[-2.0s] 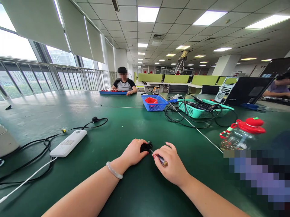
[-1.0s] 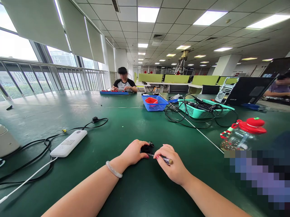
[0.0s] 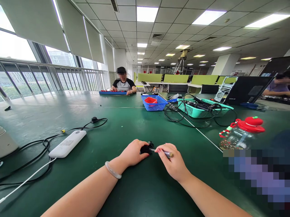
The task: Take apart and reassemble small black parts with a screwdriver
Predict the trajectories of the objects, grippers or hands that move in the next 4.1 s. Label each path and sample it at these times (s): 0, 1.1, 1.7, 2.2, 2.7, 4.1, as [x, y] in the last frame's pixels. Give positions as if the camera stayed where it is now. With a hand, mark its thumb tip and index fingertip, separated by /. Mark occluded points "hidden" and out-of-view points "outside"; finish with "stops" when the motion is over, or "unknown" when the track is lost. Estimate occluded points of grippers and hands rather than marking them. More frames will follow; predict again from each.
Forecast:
small black plastic part: [146, 148] [147, 148] [145, 149] [146, 149] [123, 168] hidden
small screwdriver with gold end cap: [163, 153] [165, 145] [164, 148] [168, 145] [171, 143] [167, 146]
left hand: [149, 155]/[150, 145] [140, 143]/[141, 145] [149, 154]/[148, 148] [150, 152]/[149, 147] [124, 170]/[127, 164] unknown
right hand: [160, 149]/[157, 154] [163, 143]/[159, 145] [161, 145]/[157, 148] [168, 140]/[164, 144] [171, 138]/[167, 142] [166, 139]/[163, 145]

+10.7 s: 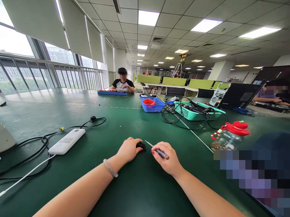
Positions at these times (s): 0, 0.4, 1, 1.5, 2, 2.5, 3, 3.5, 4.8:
small screwdriver with gold end cap: [158, 151] [151, 163] [145, 170] [152, 160] [153, 157] [154, 157] [155, 155] [155, 154] [156, 150]
right hand: [153, 151]/[152, 152] [146, 160]/[146, 163] [140, 165]/[142, 168] [146, 157]/[146, 162] [148, 154]/[147, 159] [149, 154]/[147, 159] [148, 153]/[148, 157] [149, 152]/[148, 156] [152, 146]/[150, 151]

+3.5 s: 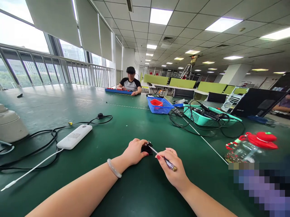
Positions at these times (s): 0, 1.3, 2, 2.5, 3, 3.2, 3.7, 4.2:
small screwdriver with gold end cap: [165, 160] [166, 155] [163, 154] [168, 153] [168, 153] [168, 154] [167, 157] [165, 159]
right hand: [158, 156]/[157, 160] [162, 150]/[158, 155] [157, 153]/[155, 152] [164, 149]/[159, 153] [164, 149]/[161, 155] [163, 150]/[161, 155] [162, 153]/[159, 160] [160, 155]/[158, 161]

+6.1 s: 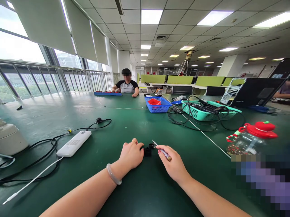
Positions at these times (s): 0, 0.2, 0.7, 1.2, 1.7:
small screwdriver with gold end cap: [163, 152] [163, 152] [161, 158] [161, 171] [163, 157]
left hand: [143, 147]/[144, 146] [141, 145]/[142, 147] [153, 159]/[154, 145] [148, 157]/[153, 152] [148, 158]/[149, 153]
right hand: [159, 150]/[155, 149] [159, 150]/[155, 149] [156, 156]/[152, 156] [158, 170]/[153, 169] [161, 156]/[156, 154]

